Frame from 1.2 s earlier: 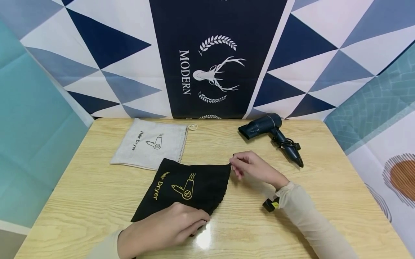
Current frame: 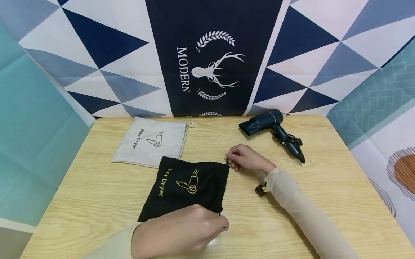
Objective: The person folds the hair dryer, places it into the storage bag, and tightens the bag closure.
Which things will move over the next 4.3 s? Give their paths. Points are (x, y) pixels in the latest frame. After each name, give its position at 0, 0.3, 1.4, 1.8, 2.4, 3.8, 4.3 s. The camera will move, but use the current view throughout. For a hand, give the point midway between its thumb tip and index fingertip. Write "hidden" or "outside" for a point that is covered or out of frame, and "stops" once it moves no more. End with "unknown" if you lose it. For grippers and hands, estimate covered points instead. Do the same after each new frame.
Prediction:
black drawstring bag with yellow print: (187, 189) (188, 188) (185, 190) (184, 195) (183, 196) (186, 198) (166, 206)
left hand: (228, 233) (232, 236) (225, 237) (211, 196) (191, 181) (218, 198) (199, 203)
right hand: (234, 159) (232, 159) (230, 156) (229, 151) (207, 164) (212, 166) (227, 163)

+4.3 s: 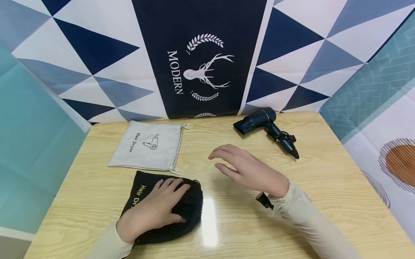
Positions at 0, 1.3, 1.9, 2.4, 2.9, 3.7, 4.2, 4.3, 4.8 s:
black drawstring bag with yellow print: (161, 206) (123, 203) (118, 203) stops
dark teal folding hair dryer: (267, 125) (267, 125) (267, 125) (266, 125) (256, 126) (227, 138) (220, 139) (217, 138) (212, 143)
left hand: (195, 202) (159, 190) (199, 163) (225, 148) (227, 127) (228, 128) (218, 128) (214, 127) (211, 132)
right hand: (220, 162) (287, 130) (287, 134) (286, 133) (279, 132) (256, 142) (258, 140) (261, 136) (253, 142)

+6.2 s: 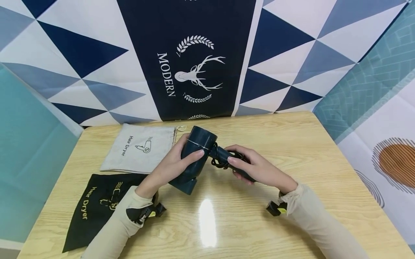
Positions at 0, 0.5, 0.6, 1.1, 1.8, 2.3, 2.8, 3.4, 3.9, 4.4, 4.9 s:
dark teal folding hair dryer: (207, 158) (206, 156) (206, 156) (205, 155) (206, 155) (207, 157) (207, 156) (205, 162) (207, 164) (207, 165) (209, 170)
left hand: (207, 142) (205, 140) (205, 140) (204, 139) (203, 139) (203, 140) (204, 140) (202, 142) (202, 144) (202, 146) (202, 151)

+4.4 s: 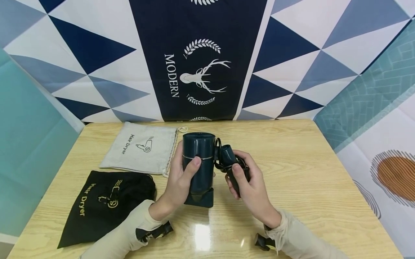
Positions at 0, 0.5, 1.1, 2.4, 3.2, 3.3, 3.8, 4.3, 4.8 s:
dark teal folding hair dryer: (210, 167) (211, 172) (213, 176) (193, 157) (198, 158) (199, 157) (202, 155) (205, 152) (205, 152)
left hand: (206, 148) (205, 153) (210, 157) (186, 133) (189, 136) (192, 135) (196, 138) (190, 137) (183, 138)
right hand: (237, 159) (237, 161) (240, 166) (224, 174) (223, 170) (223, 168) (228, 165) (231, 161) (232, 161)

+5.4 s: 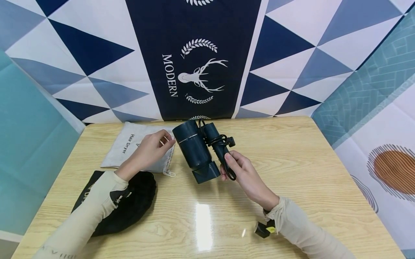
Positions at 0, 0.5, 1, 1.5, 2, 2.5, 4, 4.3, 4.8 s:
dark teal folding hair dryer: (203, 150) (203, 152) (203, 152) (202, 154) (202, 156) (200, 159) (201, 168) (203, 168) (206, 171)
light gray drawstring bag: (141, 147) (141, 147) (142, 148) (142, 148) (145, 147) (150, 145) (166, 151) (169, 152) (173, 153)
left hand: (180, 142) (179, 142) (177, 150) (171, 151) (173, 145) (175, 144) (192, 151) (197, 155) (202, 163)
right hand: (230, 157) (231, 158) (230, 158) (230, 159) (229, 160) (227, 161) (222, 165) (222, 164) (226, 163)

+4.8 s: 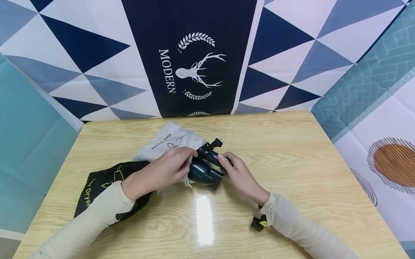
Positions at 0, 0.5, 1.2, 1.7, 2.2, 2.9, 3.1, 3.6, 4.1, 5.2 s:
dark teal folding hair dryer: (205, 167) (209, 171) (210, 171) (211, 171) (208, 172) (204, 173) (202, 176) (199, 177) (198, 179) (190, 179)
light gray drawstring bag: (171, 149) (175, 148) (176, 150) (178, 150) (174, 153) (171, 157) stops
left hand: (200, 159) (206, 169) (212, 171) (214, 173) (210, 170) (206, 169) (205, 164) (203, 153) (206, 148) (211, 146)
right hand: (225, 159) (226, 159) (220, 163) (216, 162) (208, 164) (201, 161) (200, 165) (198, 166) (197, 167) (191, 166)

